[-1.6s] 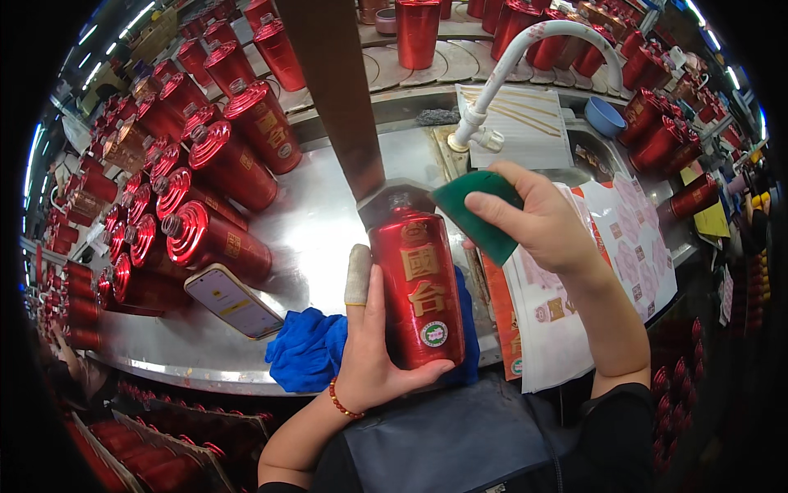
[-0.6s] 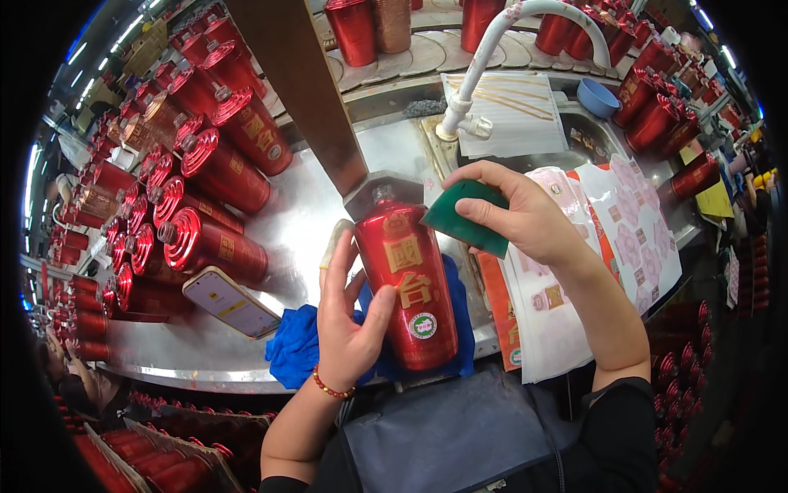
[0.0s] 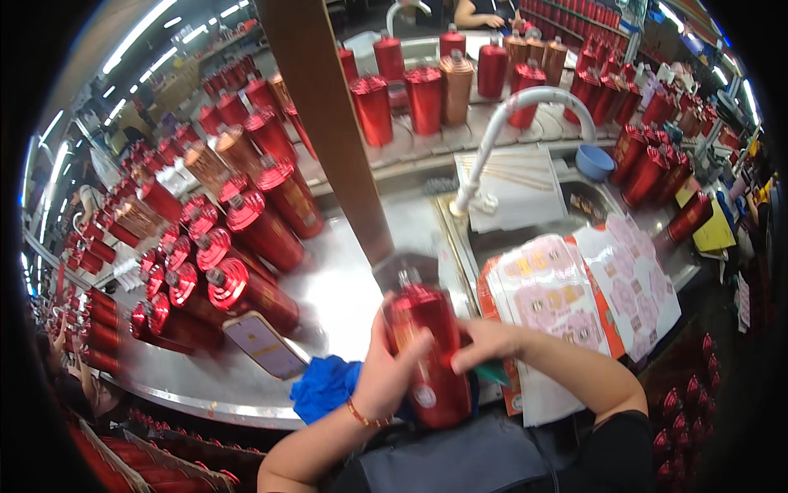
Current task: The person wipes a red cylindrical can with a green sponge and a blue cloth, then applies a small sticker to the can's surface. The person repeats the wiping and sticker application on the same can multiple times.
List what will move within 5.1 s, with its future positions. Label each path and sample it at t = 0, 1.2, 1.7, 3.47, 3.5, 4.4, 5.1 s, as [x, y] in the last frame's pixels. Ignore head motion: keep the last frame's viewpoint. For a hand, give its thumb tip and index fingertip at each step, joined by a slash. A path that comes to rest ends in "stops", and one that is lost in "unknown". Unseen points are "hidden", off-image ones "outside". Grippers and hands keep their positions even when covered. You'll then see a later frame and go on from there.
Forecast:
red bottle: [427, 351] [633, 245] [575, 138] [547, 118] stops
red bottle: [300, 126] [405, 105] [405, 39] [422, 350] [421, 351] [421, 346] [422, 338]
green squeegee pad: [491, 369] hidden [587, 199] [498, 373] [497, 373] [608, 224] [587, 216]
left hand: [431, 339]/[395, 294] [407, 108]/[403, 69] [368, 18]/outside [407, 287]/[407, 282] [406, 287]/[408, 282] [376, 292]/[396, 278] [353, 322]/[348, 293]
right hand: [446, 376]/[419, 340] [619, 324]/[622, 271] [570, 177]/[581, 126] [444, 364]/[441, 325] [445, 364]/[441, 324] [587, 209]/[588, 206] [576, 210]/[575, 203]

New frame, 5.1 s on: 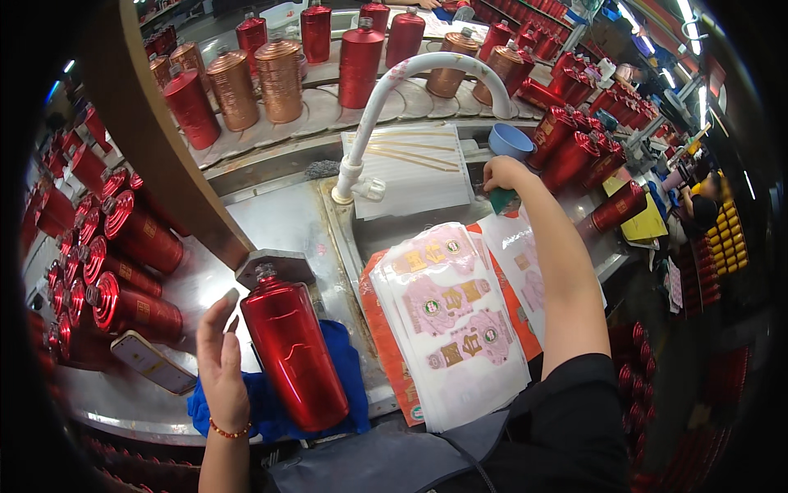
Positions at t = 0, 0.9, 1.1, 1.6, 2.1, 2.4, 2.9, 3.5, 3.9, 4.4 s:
green squeegee pad: [500, 198] [445, 341] [447, 357] [448, 376] [445, 388] [416, 400] [415, 387] [421, 395] [437, 454] [363, 377]
gold-lettered decal sticker: hidden [391, 266] [385, 276] [377, 330] [355, 330] [351, 312] [369, 311] [363, 342] [424, 378] [330, 351]
left hand: [228, 332]/[223, 298] [383, 309]/[356, 292] [373, 322]/[353, 313] [346, 337]/[345, 330] [331, 337]/[345, 324] [329, 344]/[333, 328] [331, 365]/[340, 340] [346, 381]/[334, 327] [287, 360]/[245, 313] [281, 367]/[255, 310]
right hand: [488, 192]/[487, 185] [392, 284]/[402, 267] [388, 310]/[391, 278] [384, 349]/[375, 325] [384, 366]/[357, 310] [353, 366]/[335, 333] [351, 346]/[335, 337] [359, 358]/[348, 346] [416, 433]/[399, 425] [312, 342]/[305, 333]

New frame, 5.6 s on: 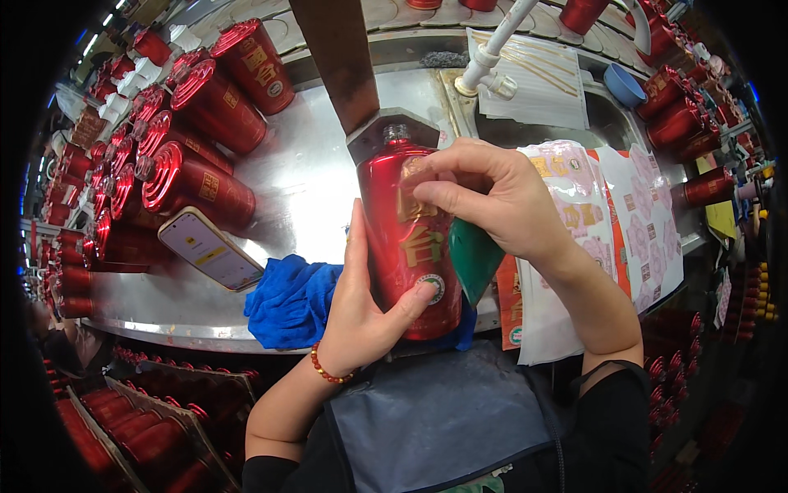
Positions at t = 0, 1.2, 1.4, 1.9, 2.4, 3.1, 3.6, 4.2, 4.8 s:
green squeegee pad: [474, 255] [480, 240] [480, 241] [481, 235] [476, 235] [472, 235] [510, 253] [493, 329] [498, 320]
gold-lettered decal sticker: [421, 230] [421, 230] [423, 229] [419, 230] [417, 230] [420, 229] [423, 229] [398, 224] [400, 229]
left hand: [430, 286]/[361, 196] [386, 268]/[367, 216] [397, 276]/[367, 217] [431, 300]/[368, 217] [436, 296]/[368, 216] [395, 201]/[359, 155] [387, 185]/[369, 150] [416, 266]/[370, 197] [416, 262]/[379, 198]
right hand: [425, 192]/[409, 174] [422, 181]/[408, 167] [423, 178]/[406, 166] [420, 172]/[400, 162] [419, 169]/[398, 162] [416, 168]/[395, 151] [464, 191]/[447, 167] [444, 290]/[432, 240] [448, 277]/[434, 237]

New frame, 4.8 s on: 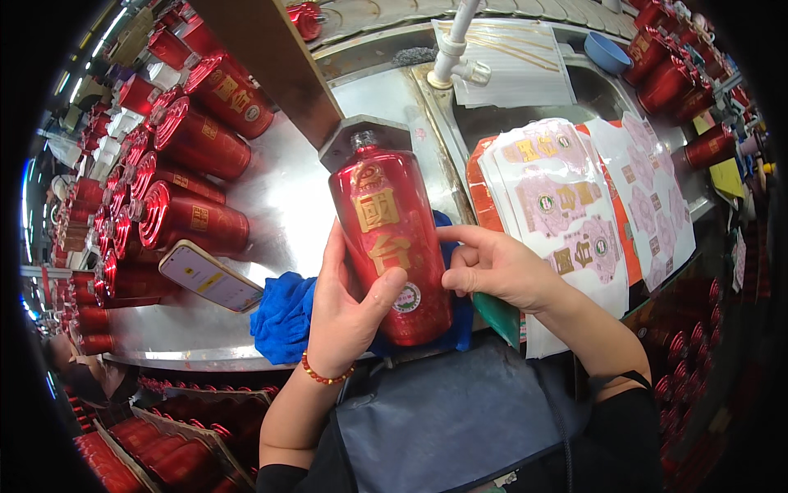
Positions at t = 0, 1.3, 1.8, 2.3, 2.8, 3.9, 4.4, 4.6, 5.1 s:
red bottle: [392, 244] [415, 241] [429, 235] [405, 241] [402, 242] stops
green squeegee pad: [497, 316] [495, 283] [506, 270] [490, 277] [488, 278] [498, 336] [499, 333] [502, 325] [498, 297]
gold-lettered decal sticker: [385, 234] [420, 230] [436, 219] [407, 231] [403, 231] [404, 224] [404, 224] [404, 225] [394, 227]
left hand: [402, 267]/[362, 206] [385, 163]/[372, 157] [399, 163]/[381, 153] [361, 169]/[365, 153] [369, 172]/[361, 153] [399, 307]/[356, 232] [391, 302]/[357, 231] [385, 293]/[360, 231] [369, 282]/[358, 237]
right hand: [438, 277]/[425, 238] [430, 243]/[435, 191] [441, 229]/[439, 184] [424, 231]/[425, 192] [424, 237]/[428, 193] [440, 305]/[439, 238] [446, 308]/[440, 236] [441, 292]/[437, 239] [435, 253]/[427, 221]

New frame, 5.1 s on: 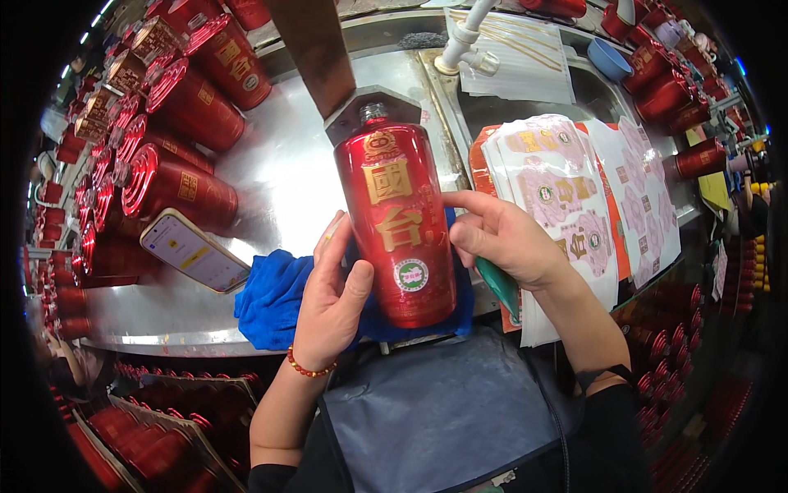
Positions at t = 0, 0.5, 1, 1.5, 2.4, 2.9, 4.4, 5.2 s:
red bottle: [398, 222] [392, 221] [385, 222] [394, 220] [410, 222] [414, 211] [412, 218] [417, 217]
green squeegee pad: [499, 283] [489, 286] [484, 289] [498, 325] [525, 227] [440, 334] [457, 334] [432, 357]
gold-lettered decal sticker: [395, 207] [387, 209] [375, 209] [390, 204] [430, 202] [446, 194] [425, 200] [436, 189]
left hand: [366, 264]/[354, 217] [350, 261]/[348, 218] [334, 258]/[342, 219] [381, 283]/[350, 219] [423, 304]/[357, 212] stops
right hand: [440, 235]/[427, 204] [437, 237]/[421, 211] [432, 240]/[418, 215] [443, 294]/[431, 233] [514, 248]/[511, 220] [472, 349]/[433, 333] [501, 333]/[464, 322] [478, 356]/[430, 342]

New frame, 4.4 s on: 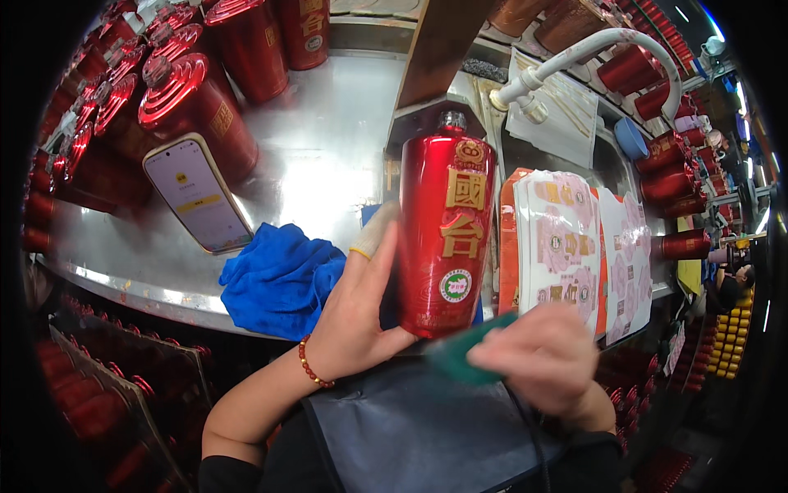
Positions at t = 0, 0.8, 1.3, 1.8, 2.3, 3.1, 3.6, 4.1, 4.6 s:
red bottle: [446, 232] [454, 232] [445, 231] [426, 228] [440, 234] stops
green squeegee pad: [469, 351] [443, 370] [443, 364] [508, 306] [503, 281] [533, 141] [541, 157] [523, 178] [523, 231]
gold-lettered decal sticker: [463, 218] [481, 211] [461, 212] [419, 208] [451, 218] [460, 236] [459, 241] [454, 245] [453, 245]
left hand: [423, 318]/[398, 214] [430, 317]/[407, 214] [421, 319]/[393, 212] [405, 318]/[389, 218] [419, 319]/[397, 217] [430, 329]/[398, 225] [446, 211]/[403, 159] [450, 213]/[404, 154] [473, 216]/[417, 152]
right hand: [505, 357]/[486, 340] [483, 375]/[451, 354] [471, 383]/[448, 362] [502, 309]/[507, 287] [499, 301]/[494, 264] [523, 161]/[518, 131] [546, 148]/[534, 116] [536, 149]/[511, 147] [508, 164]/[493, 184]

